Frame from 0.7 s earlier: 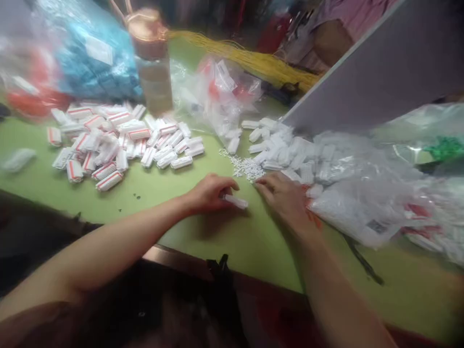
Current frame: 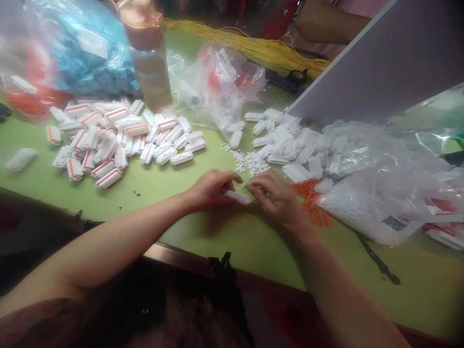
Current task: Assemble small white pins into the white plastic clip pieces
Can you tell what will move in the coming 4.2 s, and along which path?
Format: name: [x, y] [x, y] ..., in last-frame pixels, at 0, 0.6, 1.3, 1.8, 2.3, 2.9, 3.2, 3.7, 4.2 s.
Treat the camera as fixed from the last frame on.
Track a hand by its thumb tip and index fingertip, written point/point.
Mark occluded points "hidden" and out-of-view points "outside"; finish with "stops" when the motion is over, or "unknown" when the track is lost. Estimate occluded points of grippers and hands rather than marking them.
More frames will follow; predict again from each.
right hand: [249, 186]/[248, 189] [241, 192]/[242, 196] [254, 177]/[253, 180] [253, 177]/[254, 180] [248, 190]/[246, 194] [242, 192]/[240, 197] [243, 198]/[239, 198] [247, 182]/[247, 184] [241, 192]/[239, 194]

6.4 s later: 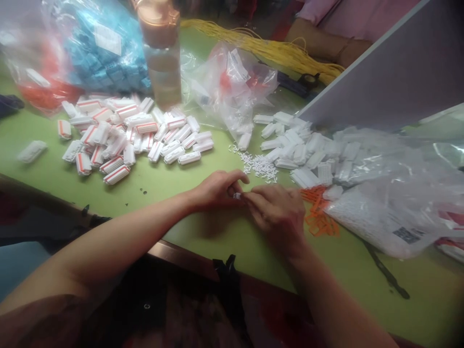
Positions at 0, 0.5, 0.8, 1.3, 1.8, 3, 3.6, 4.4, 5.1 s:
white plastic clip piece: [238, 195] [242, 197] [238, 196] [248, 200] [241, 196] [241, 197] [242, 197] [248, 200] [237, 195]
right hand: [247, 197]/[243, 198] [252, 195]/[248, 195] [244, 200]/[243, 198] [265, 188]/[264, 190] [246, 197]/[243, 194] [249, 192]/[245, 196] [258, 200]/[248, 192] [261, 188]/[261, 191] [247, 196]/[243, 197]

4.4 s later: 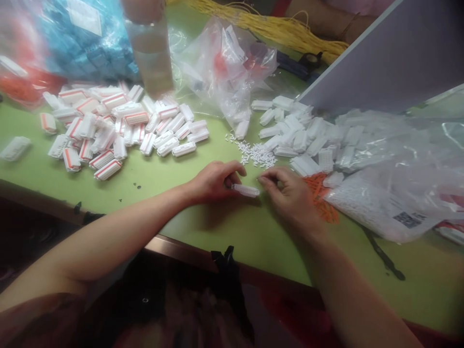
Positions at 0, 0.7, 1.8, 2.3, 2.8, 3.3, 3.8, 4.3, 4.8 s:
white plastic clip piece: [246, 190] [234, 186] [246, 189] [243, 184] stops
right hand: [259, 178]/[259, 181] [244, 187]/[240, 188] [278, 181]/[268, 177] [274, 169]/[271, 172] [275, 176]/[272, 177] [270, 179]/[268, 182] [259, 184]/[256, 187] [286, 175]/[276, 172] [274, 173]/[272, 176]

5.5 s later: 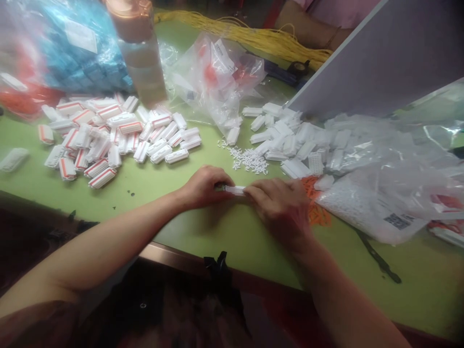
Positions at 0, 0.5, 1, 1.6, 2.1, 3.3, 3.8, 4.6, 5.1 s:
right hand: [251, 187]/[249, 192] [265, 182]/[257, 180] [264, 176]/[262, 179] [262, 180]/[259, 179] [259, 181]/[259, 184] [244, 198]/[241, 193] [254, 171]/[252, 173] [252, 188]/[253, 191] [244, 190]/[242, 192]

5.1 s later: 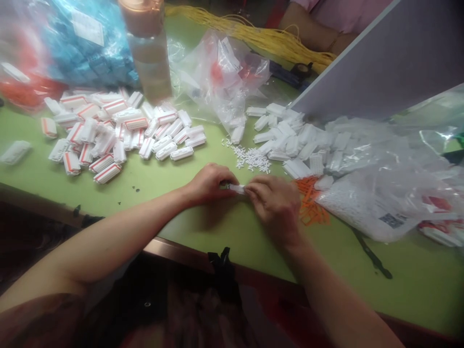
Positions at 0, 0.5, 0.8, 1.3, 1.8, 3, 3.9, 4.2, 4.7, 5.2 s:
small white pin: hidden hidden hidden hidden hidden [269, 182] [255, 188] hidden hidden hidden
left hand: [238, 192]/[237, 188] [237, 193]/[237, 187] [237, 193]/[237, 188] [236, 193]/[237, 188] [238, 193]/[237, 189] [236, 193]/[237, 187] [236, 195]/[242, 177] stops
right hand: [249, 188]/[246, 190] [260, 176]/[256, 173] [255, 168]/[256, 173] [246, 185]/[246, 189] [245, 196]/[240, 190] [277, 182]/[271, 182] [260, 186]/[257, 187] [239, 187]/[238, 189] [238, 189]/[234, 188] [265, 173]/[261, 171]

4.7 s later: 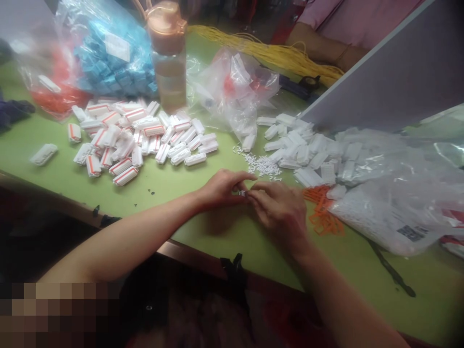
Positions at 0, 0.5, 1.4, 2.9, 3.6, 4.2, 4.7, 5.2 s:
white plastic clip piece: [242, 193] [253, 196] [251, 195] [251, 196] [248, 195] [242, 193] [252, 196] [252, 196]
right hand: [251, 195]/[246, 194] [277, 180]/[273, 178] [274, 181]/[272, 182] [276, 185]/[273, 185] [256, 190]/[255, 195] [252, 194]/[246, 194] [288, 182]/[279, 182] [279, 192]/[278, 196]

